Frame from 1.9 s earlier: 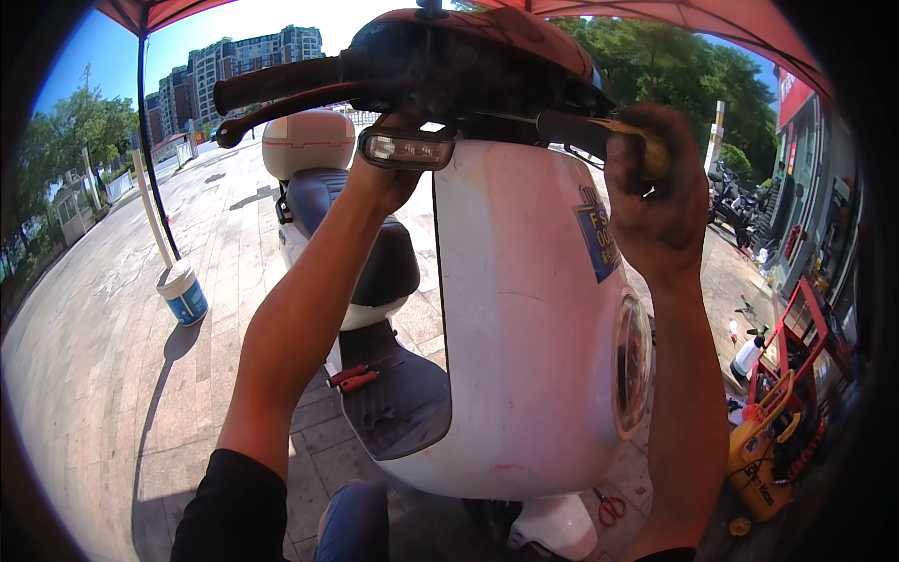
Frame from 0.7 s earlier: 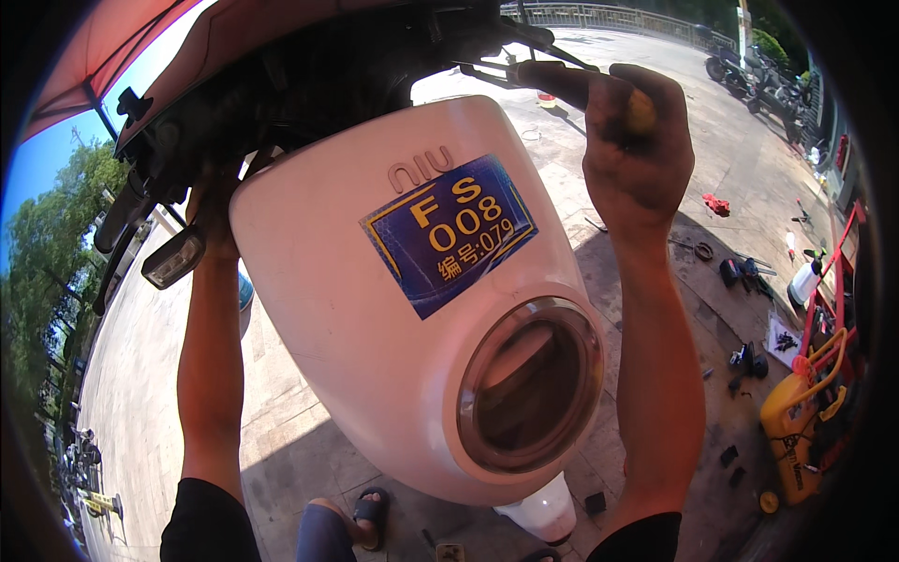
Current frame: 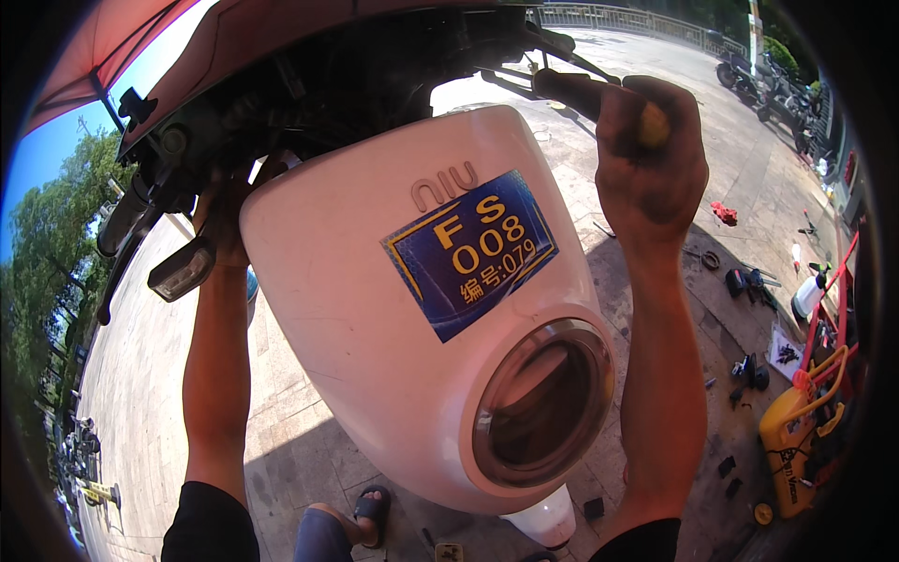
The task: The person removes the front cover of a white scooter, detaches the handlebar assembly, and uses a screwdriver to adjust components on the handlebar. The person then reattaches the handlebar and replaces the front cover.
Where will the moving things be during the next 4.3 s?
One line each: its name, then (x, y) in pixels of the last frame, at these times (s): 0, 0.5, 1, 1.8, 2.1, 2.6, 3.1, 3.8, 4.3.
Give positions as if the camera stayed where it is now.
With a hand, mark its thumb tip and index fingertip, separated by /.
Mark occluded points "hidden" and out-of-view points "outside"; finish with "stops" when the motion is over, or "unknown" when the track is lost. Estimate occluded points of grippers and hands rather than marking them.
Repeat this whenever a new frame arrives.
black and yellow screwdriver: (567, 89) (569, 70) (562, 70) (570, 69) (586, 67) (558, 44) (559, 63) (567, 67) (575, 70)
right hand: (601, 98)/(637, 89) (613, 65)/(630, 54) (612, 60)/(627, 53) (620, 59)/(631, 53) (633, 45)/(641, 55) (591, 23)/(618, 8) (590, 65)/(606, 29) (613, 60)/(620, 47) (619, 74)/(626, 54)

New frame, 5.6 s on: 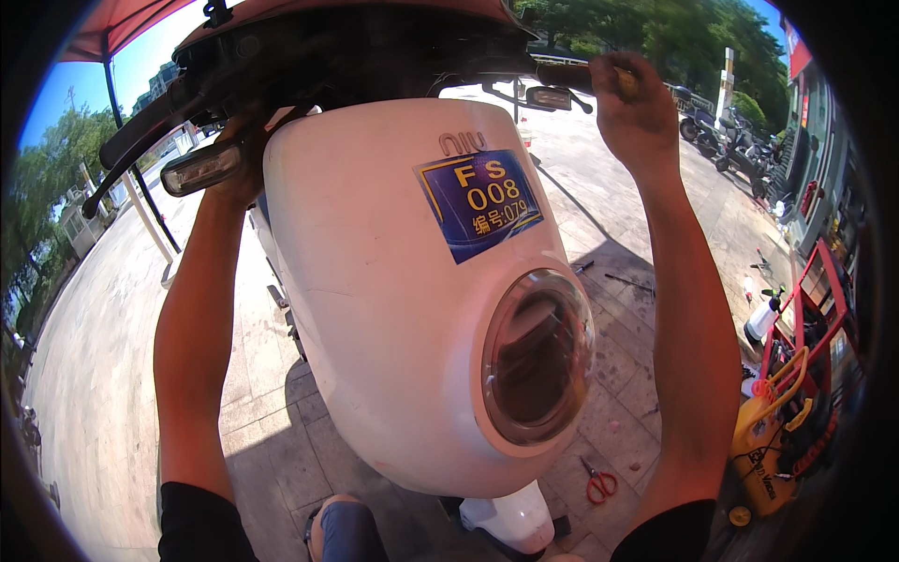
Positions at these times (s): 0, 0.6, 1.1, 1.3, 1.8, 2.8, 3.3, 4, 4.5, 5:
black and yellow screwdriver: (562, 76) (556, 75) (569, 78) (570, 74) (573, 76) (563, 76) (580, 82) outside (202, 52) (202, 48)
scooter handlebar assembly: (358, 49) (356, 46) (344, 44) (339, 44) (331, 45) (335, 40) (322, 42) (314, 45) (300, 46) (304, 41)
left hand: (253, 108)/(279, 95) (271, 116)/(276, 95) (241, 111)/(254, 95) (220, 111)/(243, 96) (219, 119)/(230, 98) (239, 113)/(239, 93) (245, 100)/(238, 86) (250, 96)/(235, 84) (245, 95)/(234, 79) (250, 97)/(243, 85)
right hand: (587, 69)/(604, 58) (588, 86)/(600, 60) (599, 62)/(604, 63) (604, 55)/(612, 54) (605, 64)/(613, 59) (594, 70)/(604, 58) (607, 69)/(618, 65) unknown

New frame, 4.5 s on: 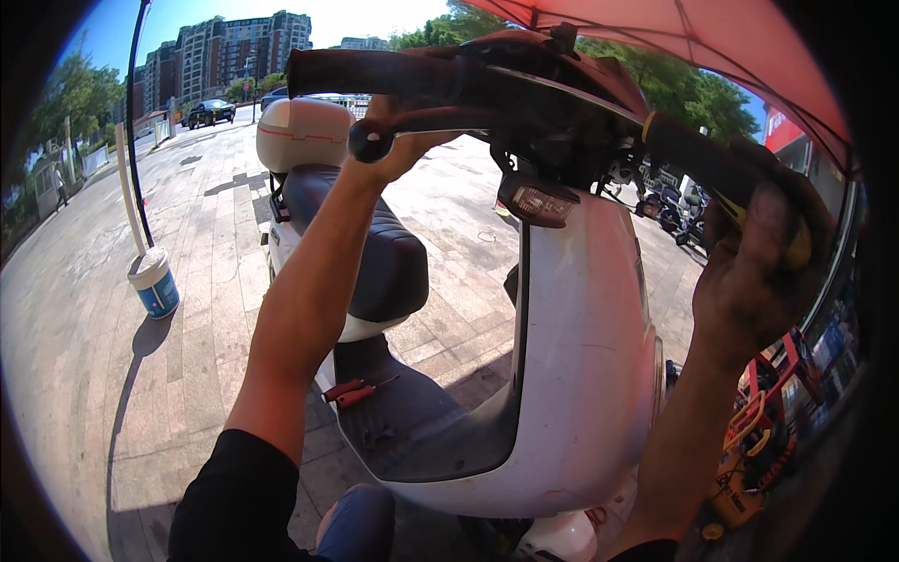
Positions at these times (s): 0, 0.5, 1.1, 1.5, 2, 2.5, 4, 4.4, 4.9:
black and yellow screwdriver: (677, 145) (661, 128) (661, 93) (647, 114) (659, 83) (640, 53) (645, 136) (631, 134) (575, 107)
scooter handlebar assembly: (548, 105) (548, 101) (549, 105) (543, 102) (544, 106) (545, 104) (537, 107) (537, 106) (526, 99)
left hand: (450, 110)/(443, 84) (451, 114)/(448, 97) (458, 116)/(450, 89) (455, 115)/(446, 83) (447, 116)/(440, 84) (445, 112)/(438, 79) (431, 111)/(430, 77) (436, 110)/(434, 77) (447, 112)/(437, 68)
right hand: (766, 190)/(780, 161) (728, 163)/(753, 152) (742, 99)/(737, 102) (714, 124)/(742, 95) (739, 54)/(736, 77) (730, 53)/(722, 67) (744, 179)/(735, 146) (718, 171)/(711, 158) (609, 121)/(651, 88)

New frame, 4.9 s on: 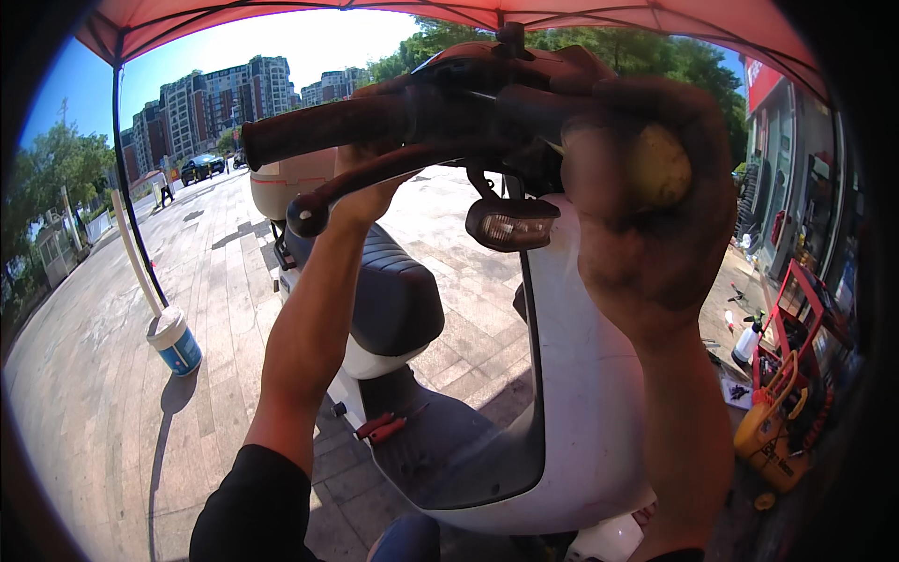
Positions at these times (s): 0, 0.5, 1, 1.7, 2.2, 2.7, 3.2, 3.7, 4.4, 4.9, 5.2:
black and yellow screwdriver: (541, 115) (509, 160) (527, 150) (573, 142) (577, 169) (534, 165) (534, 159) (544, 162) (485, 448) (462, 307) (467, 280)
scooter handlebar assembly: (499, 110) (512, 98) (513, 96) (516, 104) (518, 107) (517, 106) (517, 106) (524, 109) stops
left hand: (422, 139)/(403, 97) (435, 145)/(415, 100) (440, 140)/(421, 94) (432, 133)/(414, 92) (429, 119)/(411, 91) (423, 127)/(408, 83) (438, 140)/(412, 91) (442, 141)/(418, 94) (439, 139)/(418, 83) (413, 141)/(400, 102) (420, 144)/(412, 103)
right hand: (580, 123)/(619, 74) (495, 221)/(547, 157) (532, 210)/(583, 151) (640, 203)/(665, 145) (630, 242)/(663, 191) (572, 230)/(568, 163) (583, 228)/(568, 169) (603, 234)/(586, 185) (526, 557)/(553, 462) (466, 392)/(475, 342) (485, 351)/(488, 308)

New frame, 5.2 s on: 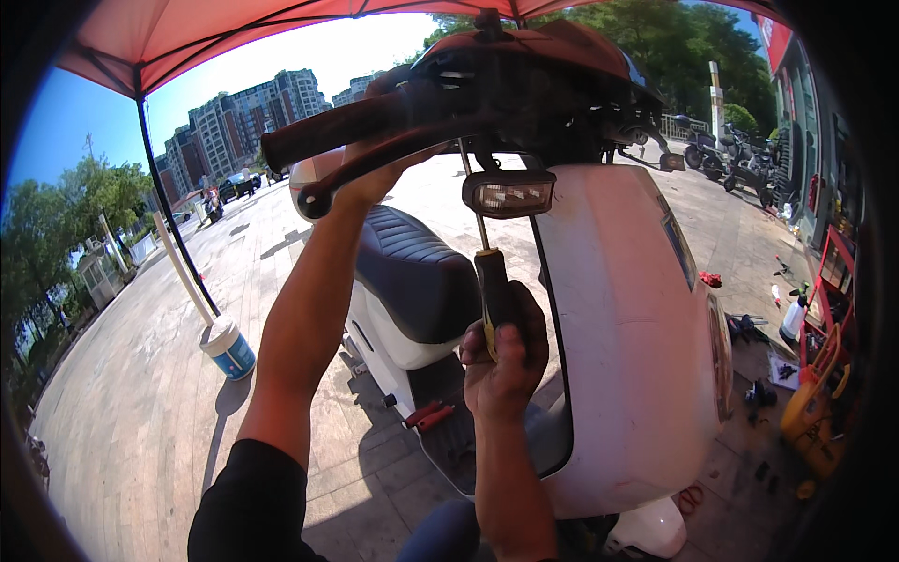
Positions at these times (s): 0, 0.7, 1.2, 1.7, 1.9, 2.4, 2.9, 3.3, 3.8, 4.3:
black and yellow screwdriver: (489, 259) (501, 250) (494, 248) (494, 226) (497, 223) (494, 223) (494, 223) (490, 233) (501, 337) (533, 415)
left hand: (432, 137)/(419, 101) (428, 136)/(426, 118) (403, 142)/(410, 128) (434, 141)/(428, 106) (433, 145)/(431, 110) (421, 141)/(419, 111) (437, 154)/(429, 115) (461, 150)/(443, 87) (414, 109)/(411, 76) (388, 102)/(419, 82)
right hand: (508, 326)/(513, 285) (513, 315)/(523, 284) (516, 306)/(514, 281) (517, 277)/(511, 261) (526, 252)/(507, 235) (528, 222)/(494, 215) (532, 261)/(502, 250) (524, 297)/(509, 283) (527, 414)/(528, 390) (574, 496)/(581, 461)

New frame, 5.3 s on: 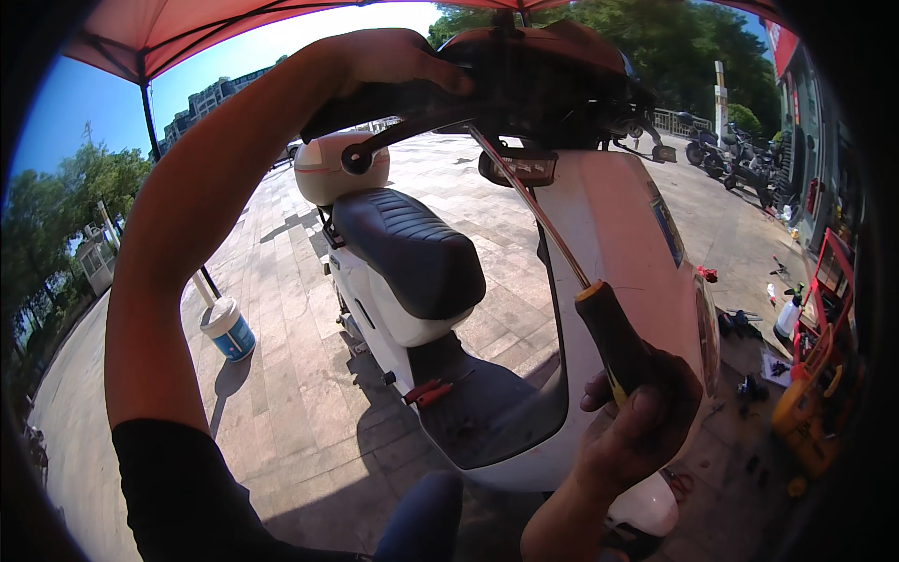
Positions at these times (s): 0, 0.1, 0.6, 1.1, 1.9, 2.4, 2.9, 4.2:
black and yellow screwdriver: (590, 291) (592, 314) (641, 358) (626, 371) (477, 366) (466, 375) (580, 460) (660, 186)
scooter handlebar assembly: (531, 87) (529, 86) (534, 81) (530, 85) (514, 81) (519, 80) (530, 82) (490, 121)
left hand: (450, 90)/(437, 85) (457, 79)/(437, 76) (431, 62)/(430, 46) (425, 58)/(425, 47) (427, 47)/(414, 40) (408, 34)/(407, 41) (416, 40)/(416, 40) (329, 101)/(341, 57)
right hand: (656, 388)/(664, 349) (653, 401)/(659, 367) (697, 447)/(700, 406) (679, 460)/(680, 421) (522, 431)/(539, 402) (514, 429)/(528, 409) (638, 519)/(650, 477) (692, 218)/(682, 203)

